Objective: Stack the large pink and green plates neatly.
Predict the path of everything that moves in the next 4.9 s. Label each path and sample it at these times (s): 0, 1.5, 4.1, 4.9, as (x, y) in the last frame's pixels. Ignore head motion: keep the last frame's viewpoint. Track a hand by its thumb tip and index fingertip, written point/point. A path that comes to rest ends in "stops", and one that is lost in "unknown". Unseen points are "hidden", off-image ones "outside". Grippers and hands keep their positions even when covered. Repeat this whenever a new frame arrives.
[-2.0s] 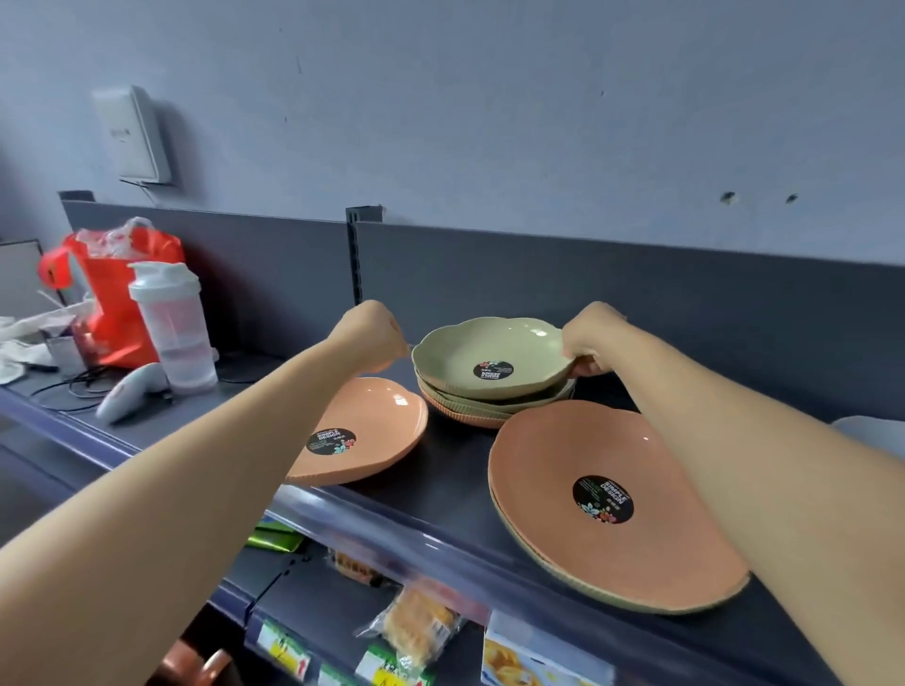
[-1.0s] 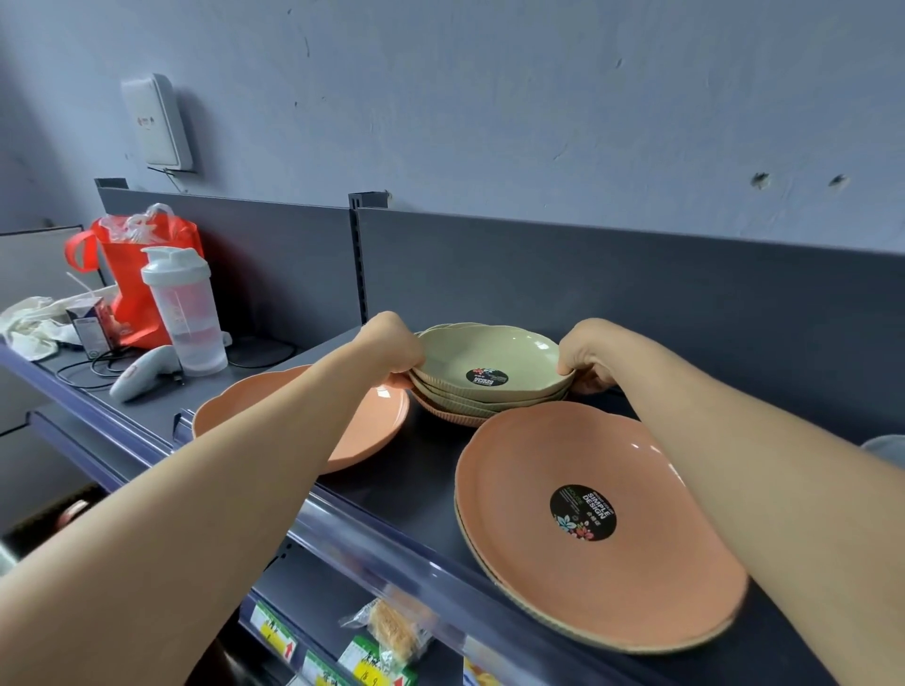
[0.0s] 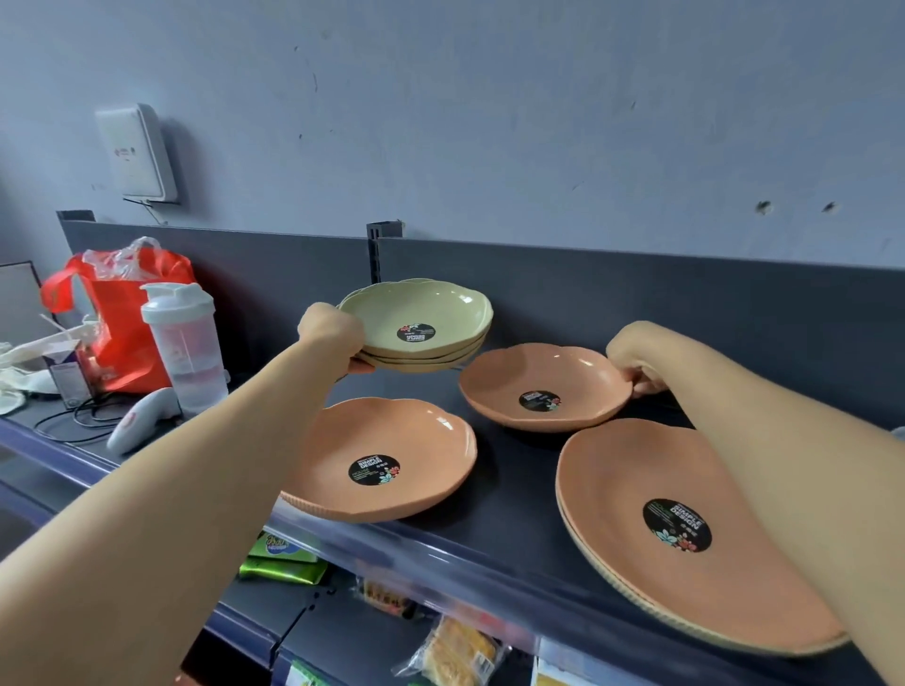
green scalloped plate: (416, 315) (446, 381) stops
stack of green scalloped plates: (419, 359) (438, 411) stops
pink scalloped plate: (544, 386) (590, 370) (766, 430) (787, 421)
pink scalloped plate: (682, 526) (682, 526) (737, 485) (747, 457)
green scalloped plate: (665, 620) (665, 620) (707, 550) (635, 513)
left hand: (342, 335)/(354, 337) (449, 339)/(448, 345) (561, 475)/(552, 491) (454, 451)/(470, 455)
right hand: (634, 377)/(627, 392) (707, 372)/(692, 378) (878, 431)/(842, 420) (858, 436)/(833, 412)

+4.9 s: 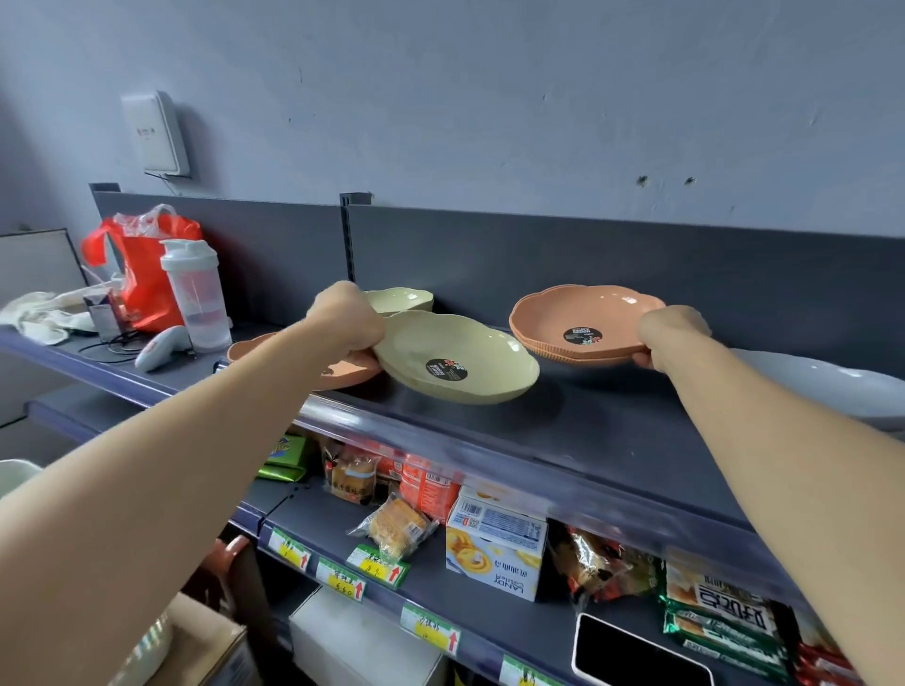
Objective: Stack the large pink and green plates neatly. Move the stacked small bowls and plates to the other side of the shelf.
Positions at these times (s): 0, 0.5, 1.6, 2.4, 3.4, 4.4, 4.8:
pink scalloped plate: (587, 320) (578, 352) (549, 340) (549, 340) (549, 340) hidden hidden
pink scalloped plate: (583, 356) (571, 385) hidden hidden (560, 386) hidden hidden
green scalloped plate: (455, 358) (445, 321) (358, 280) (367, 293) (367, 293) hidden hidden
pink scalloped plate: (332, 368) (332, 368) (332, 368) (345, 375) (582, 351) (571, 351) (571, 351)
left hand: (360, 331)/(368, 332) (350, 314)/(361, 320) (316, 282)/(315, 284) (350, 284)/(359, 288) (514, 315)/(516, 313) (767, 330)/(763, 335) outside
right hand: (652, 339)/(650, 327) (646, 365)/(640, 358) (391, 322)/(408, 335) (415, 347)/(407, 350) (662, 346)/(670, 350) outside outside

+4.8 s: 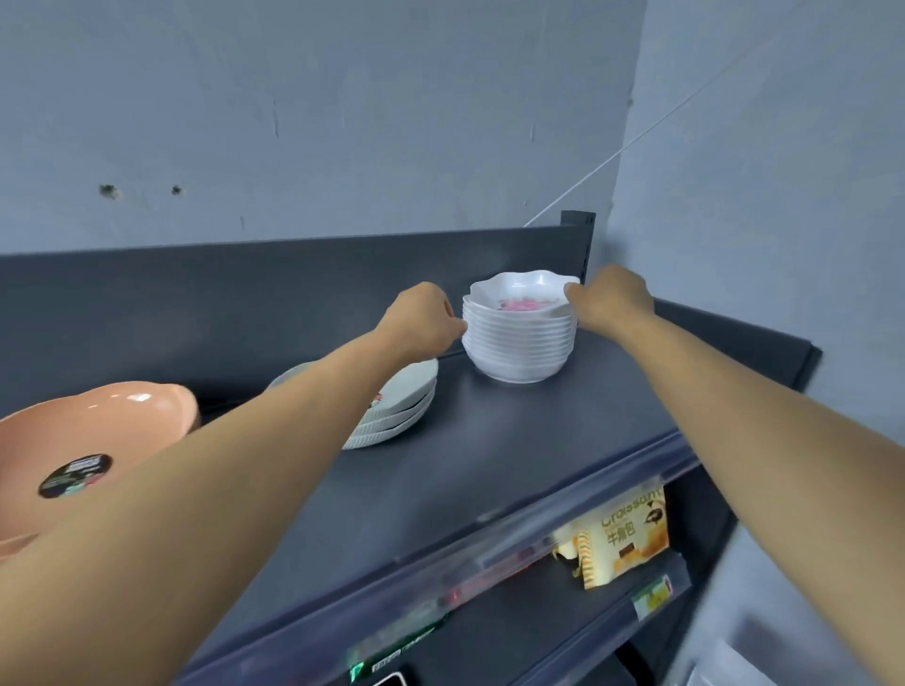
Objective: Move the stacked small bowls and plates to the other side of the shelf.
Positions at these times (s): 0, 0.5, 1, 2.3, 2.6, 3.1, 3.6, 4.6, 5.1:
stack of white floral bowls: (519, 327) (513, 331) (511, 334) (507, 345) (508, 344) (513, 336) (550, 360) hidden hidden
left hand: (455, 327)/(453, 327) (492, 299)/(475, 312) (494, 295)/(480, 318) (477, 292)/(479, 325) (475, 306)/(484, 323) (477, 301)/(494, 319) (475, 325)/(488, 340) unknown
right hand: (581, 286)/(597, 302) (584, 281)/(568, 290) (551, 292)/(550, 304) (556, 316)/(549, 321) (556, 301)/(544, 318) (568, 298)/(553, 309) (594, 339)/(579, 341) unknown

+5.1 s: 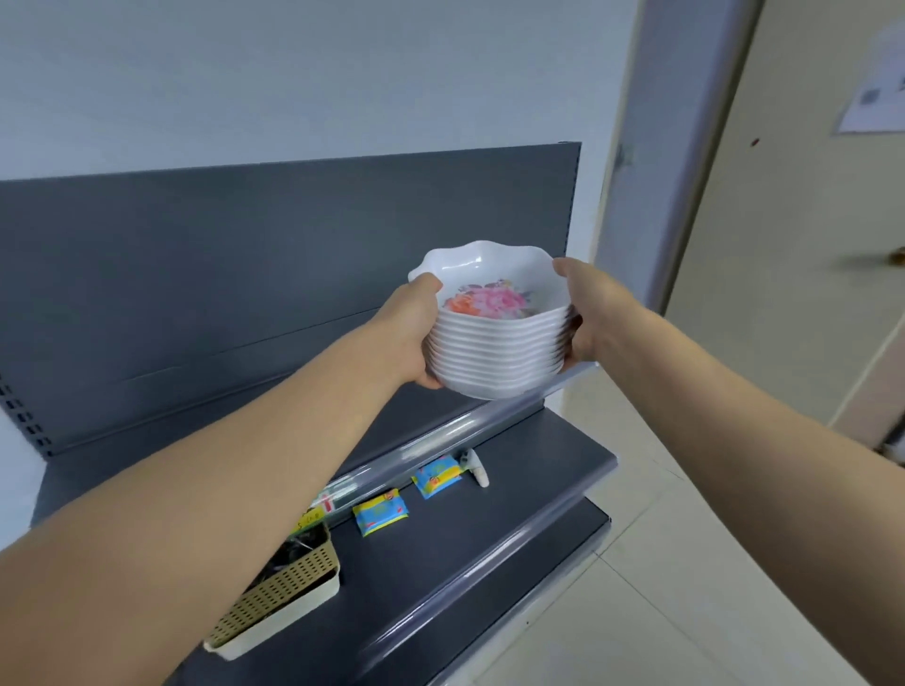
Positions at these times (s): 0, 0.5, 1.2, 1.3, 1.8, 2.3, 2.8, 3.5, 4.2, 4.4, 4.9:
stack of white floral bowls: (493, 320) (577, 271) (601, 262) (596, 263) (585, 276) (587, 287) (583, 293) (592, 283) (624, 282) hidden hidden
left hand: (443, 298)/(461, 305) (541, 253)/(557, 256) (576, 257)/(591, 256) (570, 258)/(584, 257) (565, 272)/(565, 273) (565, 289)/(570, 287) (562, 296)/(562, 295) (556, 273)/(568, 273) (521, 249)/(496, 237) (483, 276)/(449, 261) (235, 670)/outside
right hand: (549, 269)/(535, 292) (622, 237)/(610, 253) (620, 239)/(616, 250) (612, 241)/(610, 252) (595, 257)/(593, 267) (590, 269)/(580, 280) (588, 278)/(579, 288) (588, 261)/(589, 267) (529, 236)/(518, 224) (486, 254)/(469, 237) (190, 479)/(102, 462)

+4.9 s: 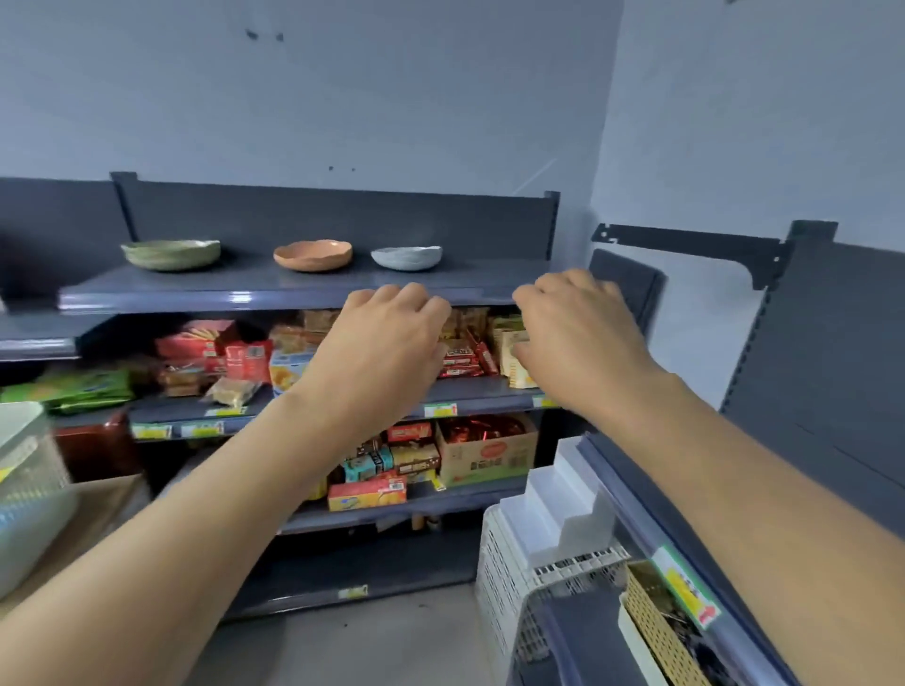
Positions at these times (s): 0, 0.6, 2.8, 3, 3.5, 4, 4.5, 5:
left hand: (445, 330)/(443, 306) (339, 270)/(330, 261) (381, 252)/(382, 251) (382, 255)/(382, 252) (379, 255)/(382, 246) (375, 250)/(376, 248) (377, 248)/(377, 251) (370, 257)/(374, 251)
right hand: (526, 333)/(523, 306) (398, 263)/(395, 248) (442, 251)/(440, 254) (442, 250)/(446, 249) (442, 249)/(438, 251) (446, 245)/(443, 249) (441, 249)/(441, 251) (447, 243)/(447, 245)

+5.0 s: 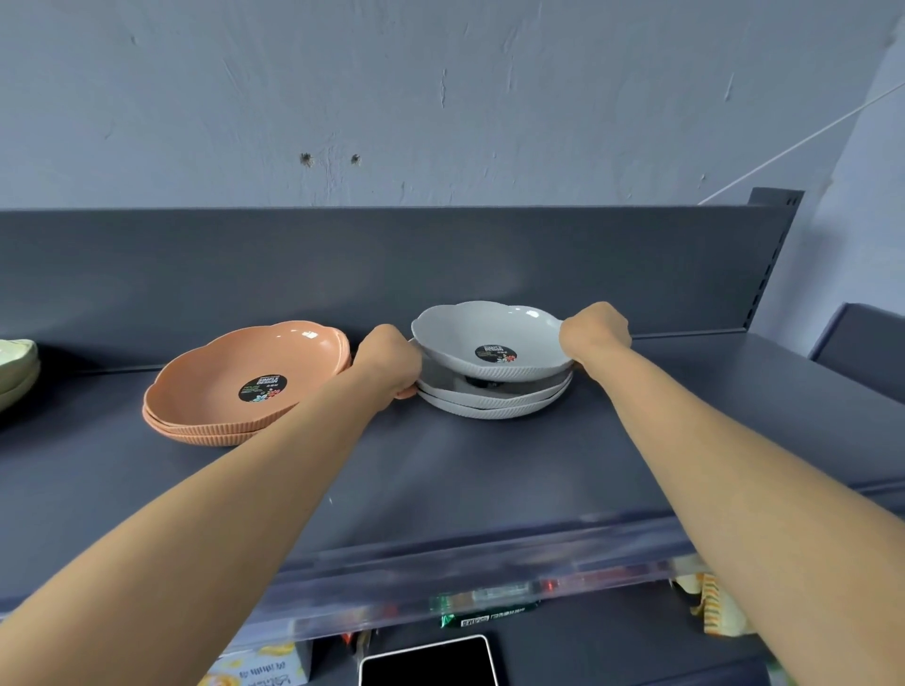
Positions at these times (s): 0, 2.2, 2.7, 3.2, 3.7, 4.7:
stack of gray scalloped plates: (492, 362) (491, 369) (491, 367) (491, 338) (435, 322) (392, 316)
left hand: (394, 371)/(402, 366) (408, 376)/(408, 375) (427, 366)/(420, 368) (404, 335)/(411, 332) (237, 344)/(236, 353) (143, 385)/(151, 393)
right hand: (579, 333)/(574, 334) (578, 344)/(576, 348) (574, 343)/(570, 348) (570, 327)/(559, 328) (511, 340)/(508, 335) (459, 344)/(463, 337)

